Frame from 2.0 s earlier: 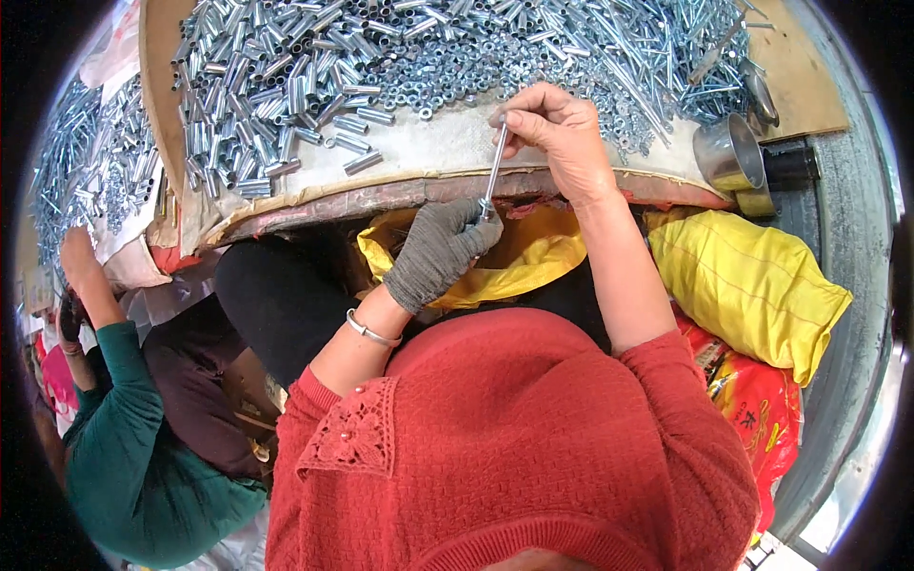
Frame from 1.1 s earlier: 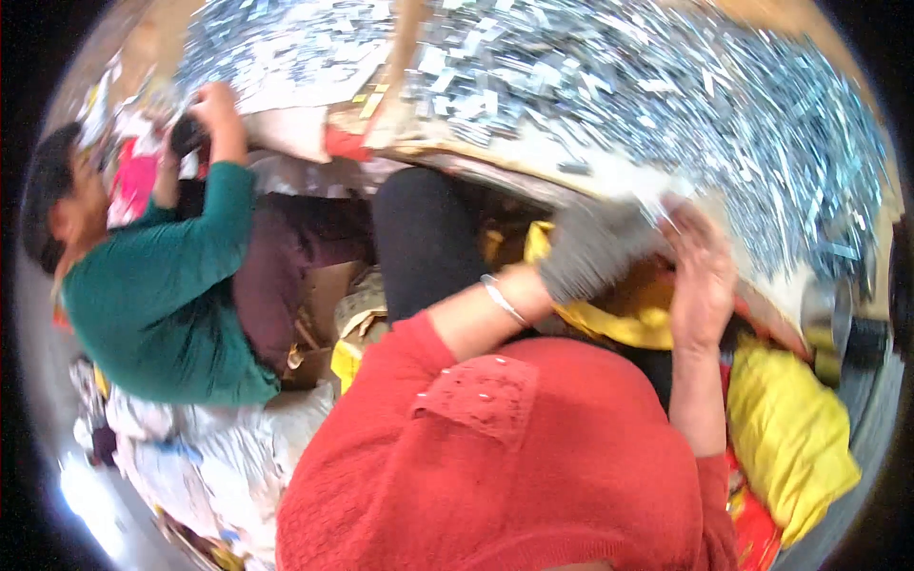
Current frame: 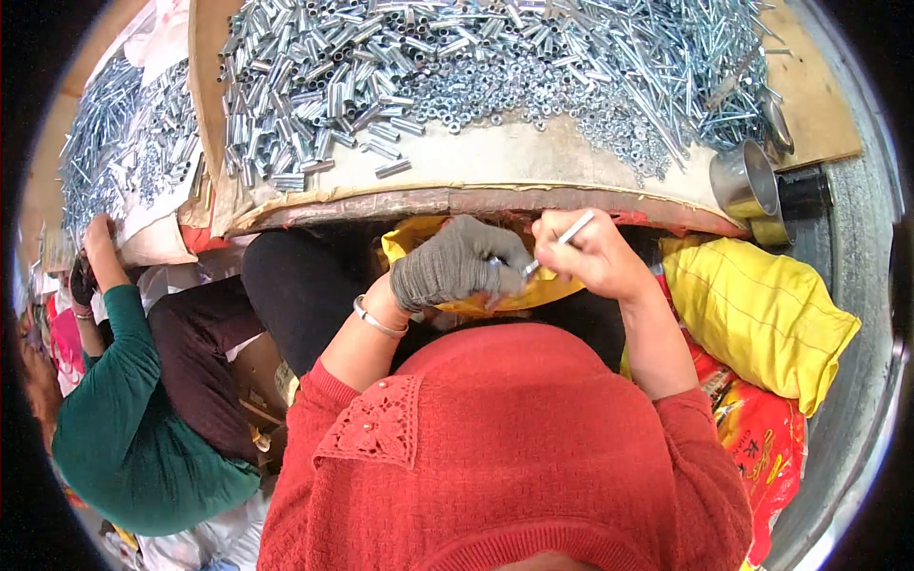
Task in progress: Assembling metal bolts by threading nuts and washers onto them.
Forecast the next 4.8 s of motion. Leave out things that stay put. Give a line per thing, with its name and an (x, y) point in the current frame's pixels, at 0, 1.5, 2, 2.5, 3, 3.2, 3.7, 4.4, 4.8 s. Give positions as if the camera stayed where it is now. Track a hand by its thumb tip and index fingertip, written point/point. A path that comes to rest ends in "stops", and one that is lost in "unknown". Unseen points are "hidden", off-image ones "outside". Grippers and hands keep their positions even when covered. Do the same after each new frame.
long silver bolt: hidden hidden hidden (680, 168) (669, 216) (627, 232) (524, 215) (505, 179) (503, 178)
handful of short metal sleeves: hidden hidden (436, 162) (476, 198) (507, 227) (509, 224) (459, 203) hidden hidden
left hand: (522, 284)/(515, 283) (366, 157)/(351, 155) (434, 126)/(439, 137) (653, 382)/(666, 360) (502, 186)/(524, 207) (502, 187)/(529, 204) (452, 165)/(474, 171) (530, 236)/(518, 244) (530, 234)/(516, 244)
right hand: (539, 254)/(552, 260) (640, 102)/(645, 99) (649, 100)/(654, 96) (697, 162)/(712, 155) (731, 227)/(726, 212) (694, 233)/(685, 218) (560, 251)/(555, 258) (601, 142)/(593, 122) (606, 137)/(598, 122)

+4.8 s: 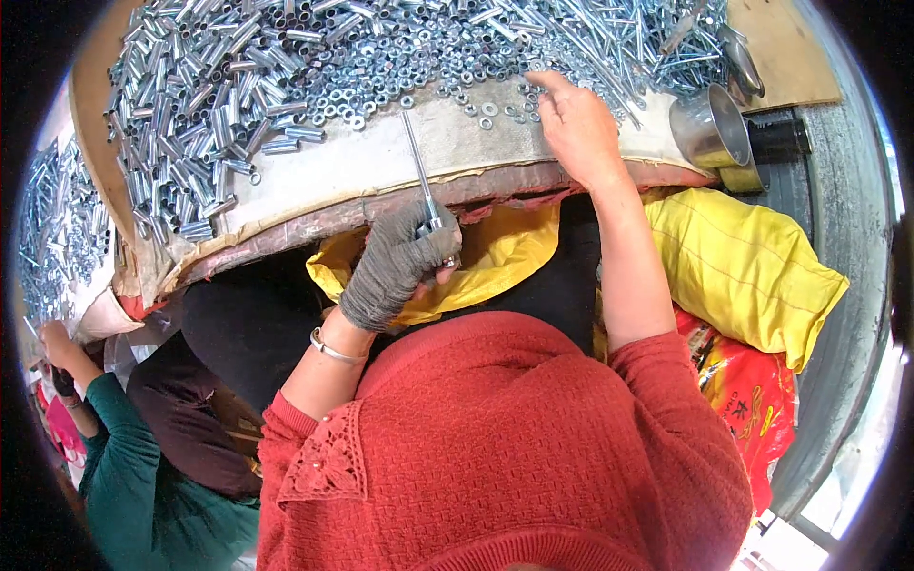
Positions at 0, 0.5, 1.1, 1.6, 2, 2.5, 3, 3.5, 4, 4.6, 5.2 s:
long silver bolt: (421, 171) (426, 170) (444, 184) (482, 202) (478, 205) (447, 172) (470, 200) (467, 198) (478, 187) (320, 117) (480, 183)
small flat washer: hidden hidden hidden (524, 166) (481, 184) (440, 204) (444, 226) (435, 221) (445, 213) (339, 169) (449, 227)
small hex nut: hidden hidden hidden hidden hidden hidden (506, 165) (502, 174) (453, 207) (334, 156) (454, 218)
left hand: (461, 232)/(450, 242) (461, 235)/(453, 242) (453, 236)/(446, 240) (449, 244)/(436, 233) (434, 236)/(430, 224) (447, 238)/(443, 228) (437, 253)/(432, 234) (421, 243)/(416, 229) (438, 244)/(436, 219) (374, 189)/(369, 190) (455, 244)/(439, 236)
right hand: (541, 97)/(530, 80) (489, 123)/(498, 118) (488, 116)/(502, 110) (533, 155)/(529, 150) (523, 175)/(519, 172) (457, 115)/(483, 100) (507, 162)/(504, 160) (501, 173)/(494, 172) (500, 196)/(498, 128) (489, 249)/(433, 213) (453, 175)/(458, 178)

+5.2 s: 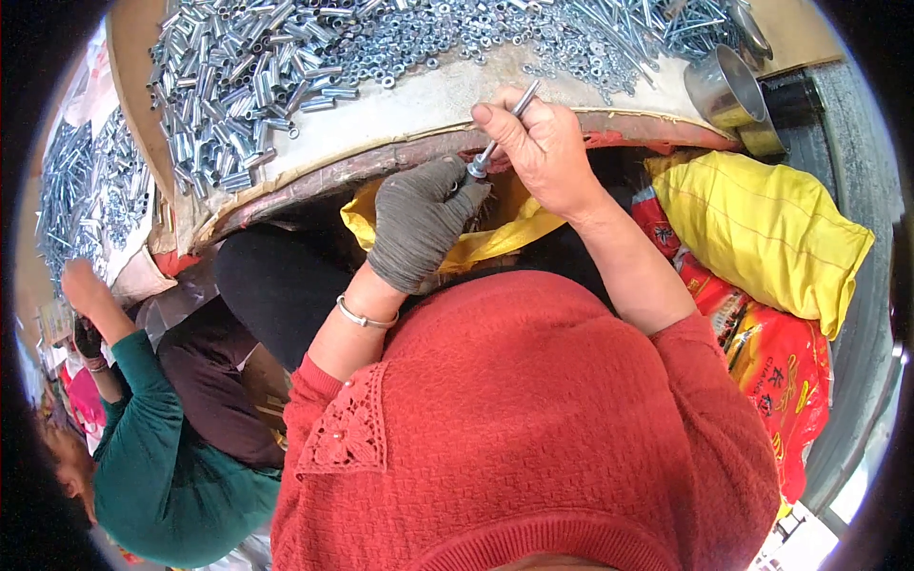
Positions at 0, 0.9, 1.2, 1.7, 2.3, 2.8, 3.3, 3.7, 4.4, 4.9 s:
long silver bolt: (504, 128) (469, 172) hidden hidden hidden hidden hidden hidden hidden hidden
long silver bolt: hidden hidden hidden hidden (521, 72) (526, 94) (519, 121) (426, 135) (453, 123) (447, 123)
handful of short metal sleeves: hidden (423, 186) (428, 180) (437, 170) (410, 171) hidden hidden hidden hidden hidden
left hand: (483, 187)/(468, 182) (458, 201)/(449, 197) (468, 181)/(460, 184) (463, 173)/(460, 168) (381, 131)/(429, 133) (429, 144)/(442, 148) (469, 173)/(466, 155) (435, 158)/(446, 174) (479, 179)/(475, 191) (473, 175)/(469, 191)
right hand: (478, 116)/(484, 126) (481, 145)/(488, 145) outside (589, 22)/(589, 10) (526, 51)/(527, 44) (619, 61)/(594, 48) (572, 83)/(549, 75) (444, 207)/(465, 216) (583, 43)/(586, 30) (512, 70)/(517, 65)

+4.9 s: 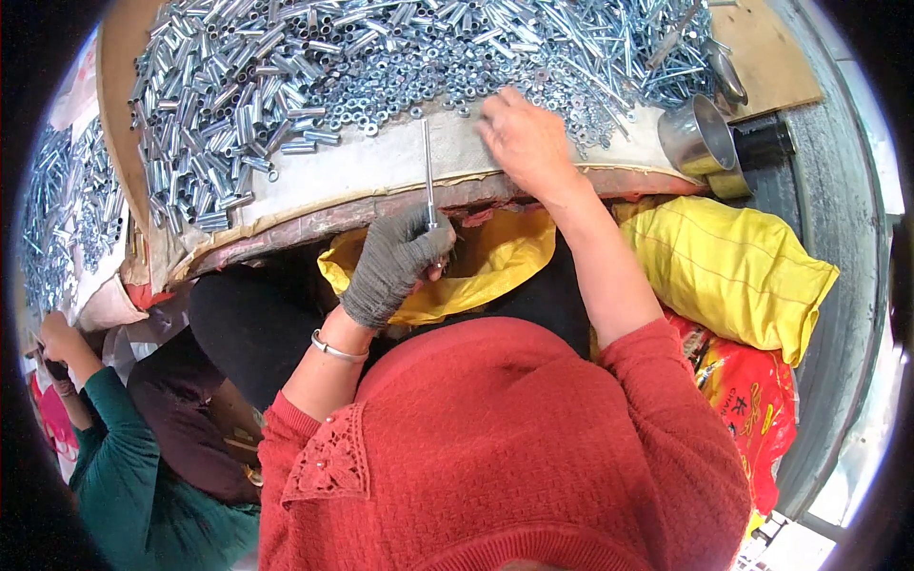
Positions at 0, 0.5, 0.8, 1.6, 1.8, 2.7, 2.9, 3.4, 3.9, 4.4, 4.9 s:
long silver bolt: (428, 176) (433, 173) (434, 174) (453, 188) (469, 199) (457, 187) (478, 200) (473, 201) (334, 127) (457, 170) (477, 186)
small flat washer: hidden (515, 122) (516, 119) (468, 143) (462, 156) (437, 219) (450, 230) (442, 230) (435, 222) (427, 214) hidden
small hex nut: hidden hidden hidden hidden hidden (462, 142) (513, 147) (492, 185) (459, 195) (432, 205) (436, 229)
left hand: (451, 231)/(446, 245) (453, 230)/(450, 245) (454, 231)/(449, 244) (444, 241)/(436, 236) (444, 244)/(432, 234) (434, 248)/(430, 231) (448, 256)/(444, 244) (438, 253)/(435, 238) (370, 195)/(361, 206) (433, 229)/(419, 226) (438, 232)/(426, 223)
right hand: (494, 121)/(499, 115) (531, 118)/(527, 111) (515, 130)/(527, 121) (485, 131)/(487, 132) (505, 149)/(499, 151) (477, 134)/(471, 132) (520, 142)/(505, 139) (498, 192)/(484, 184) (432, 242)/(391, 203) (474, 149)/(445, 149) (451, 185)/(459, 196)

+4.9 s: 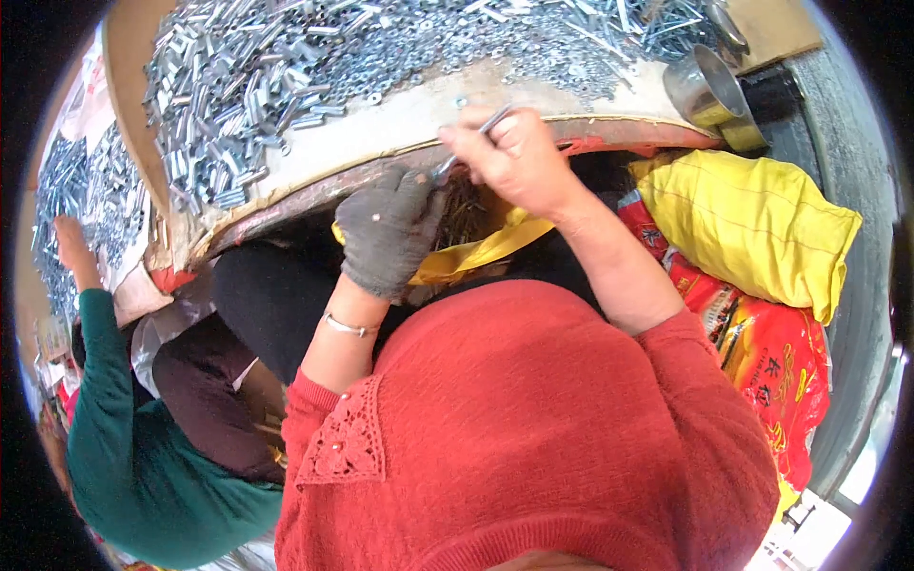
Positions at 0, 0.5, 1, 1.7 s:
long silver bolt: (473, 141) (463, 184) hidden hidden
small hex nut: (438, 189) (445, 211) hidden hidden
left hand: (441, 192)/(428, 183) (366, 173)/(375, 171) (367, 157)/(399, 161) (358, 153)/(392, 154)
right hand: (444, 140)/(456, 154) (480, 149)/(486, 148) (623, 69)/(632, 64) (552, 75)/(546, 71)

